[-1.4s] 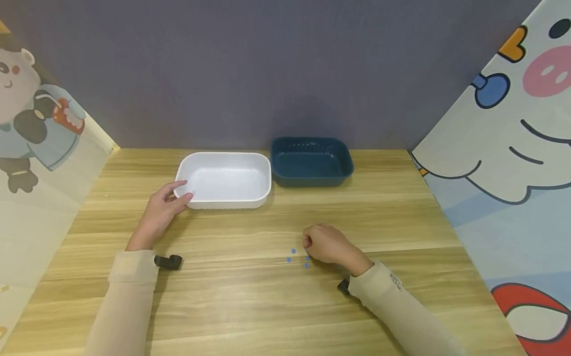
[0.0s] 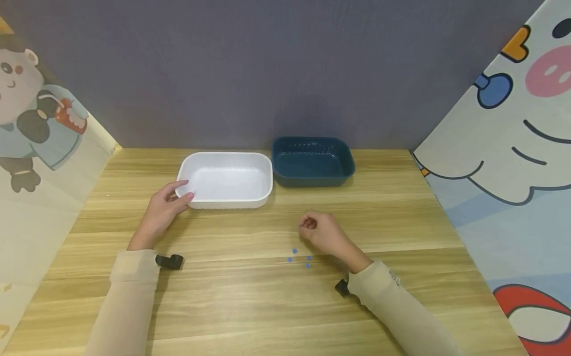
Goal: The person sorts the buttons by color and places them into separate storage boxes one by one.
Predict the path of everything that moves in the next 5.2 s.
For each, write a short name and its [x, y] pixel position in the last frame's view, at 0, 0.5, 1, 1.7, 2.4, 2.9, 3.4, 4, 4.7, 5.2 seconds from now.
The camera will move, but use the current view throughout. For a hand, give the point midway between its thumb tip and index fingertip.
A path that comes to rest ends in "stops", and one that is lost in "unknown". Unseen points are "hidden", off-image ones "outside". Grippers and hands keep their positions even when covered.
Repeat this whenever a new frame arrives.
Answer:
small blue button: hidden [292, 205] [274, 191] [259, 197] stops
right hand: [301, 230] [294, 204] [275, 191] [266, 187] [277, 197] [291, 238] [296, 251] [298, 254] [298, 249] [289, 232]

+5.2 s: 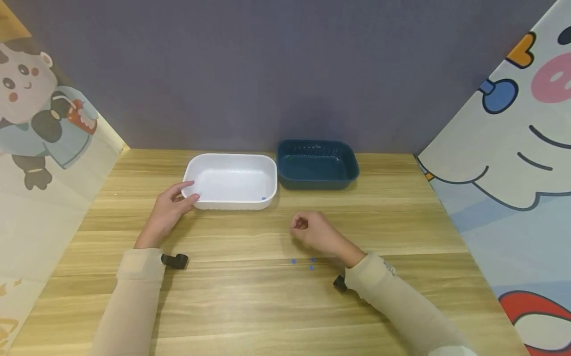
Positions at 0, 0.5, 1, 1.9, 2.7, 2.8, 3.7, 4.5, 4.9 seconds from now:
small blue button: hidden [283, 216] [280, 208] [274, 197] [259, 197] stops
right hand: [293, 233] [285, 216] [281, 210] [275, 198] [269, 194] [270, 194] [289, 243] [299, 262] [300, 262]

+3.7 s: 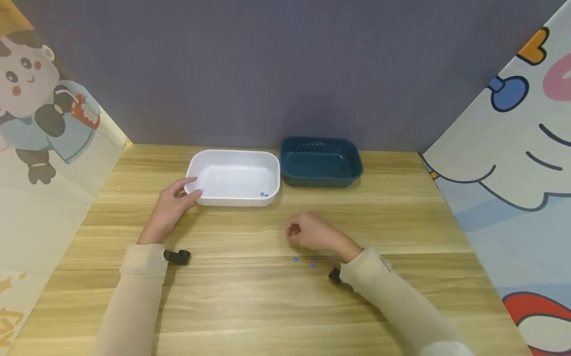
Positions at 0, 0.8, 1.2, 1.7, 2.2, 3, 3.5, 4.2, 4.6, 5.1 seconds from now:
small blue button: [296, 259] [296, 259] [295, 258] [292, 251] [289, 245] [286, 227] [283, 214] [271, 195] [266, 192] hidden
right hand: [291, 241] [302, 260] [303, 260] [302, 260] [291, 250] [286, 229] [283, 216] [273, 196] [268, 192] [272, 189]

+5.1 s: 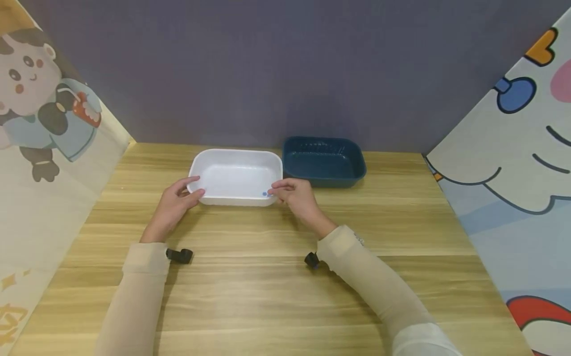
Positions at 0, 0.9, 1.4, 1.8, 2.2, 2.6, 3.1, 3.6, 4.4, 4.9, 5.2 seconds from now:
small blue button: [317, 258] [317, 258] [317, 258] [317, 258] [317, 258] [317, 258] [317, 258] [316, 259] [311, 238] [308, 224] [307, 221]
right hand: [274, 189] [291, 220] [295, 230] [305, 242] [311, 249] [318, 254] [323, 259] [324, 260] [310, 239] [309, 225] [309, 221]

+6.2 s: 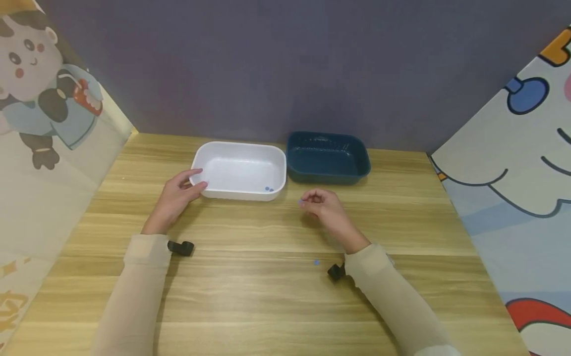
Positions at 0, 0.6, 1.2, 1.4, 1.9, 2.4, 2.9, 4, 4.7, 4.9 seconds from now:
small blue button: [301, 203] [296, 196] [288, 188] [285, 185] [280, 184] [246, 186] stops
right hand: [303, 204] [299, 197] [291, 188] [287, 186] [283, 183] [283, 182] [283, 183] [292, 213] [297, 233] [301, 238]

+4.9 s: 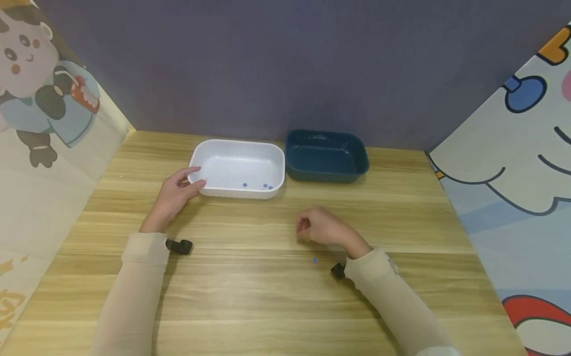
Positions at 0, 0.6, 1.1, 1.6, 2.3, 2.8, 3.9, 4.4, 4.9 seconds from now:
small blue button: [315, 260] [315, 260] [315, 259] [314, 258] hidden hidden [290, 207] [282, 191] [273, 182]
right hand: [300, 236] [310, 248] [314, 261] [318, 261] [314, 250] [303, 232] [292, 207] [282, 192] [278, 184]

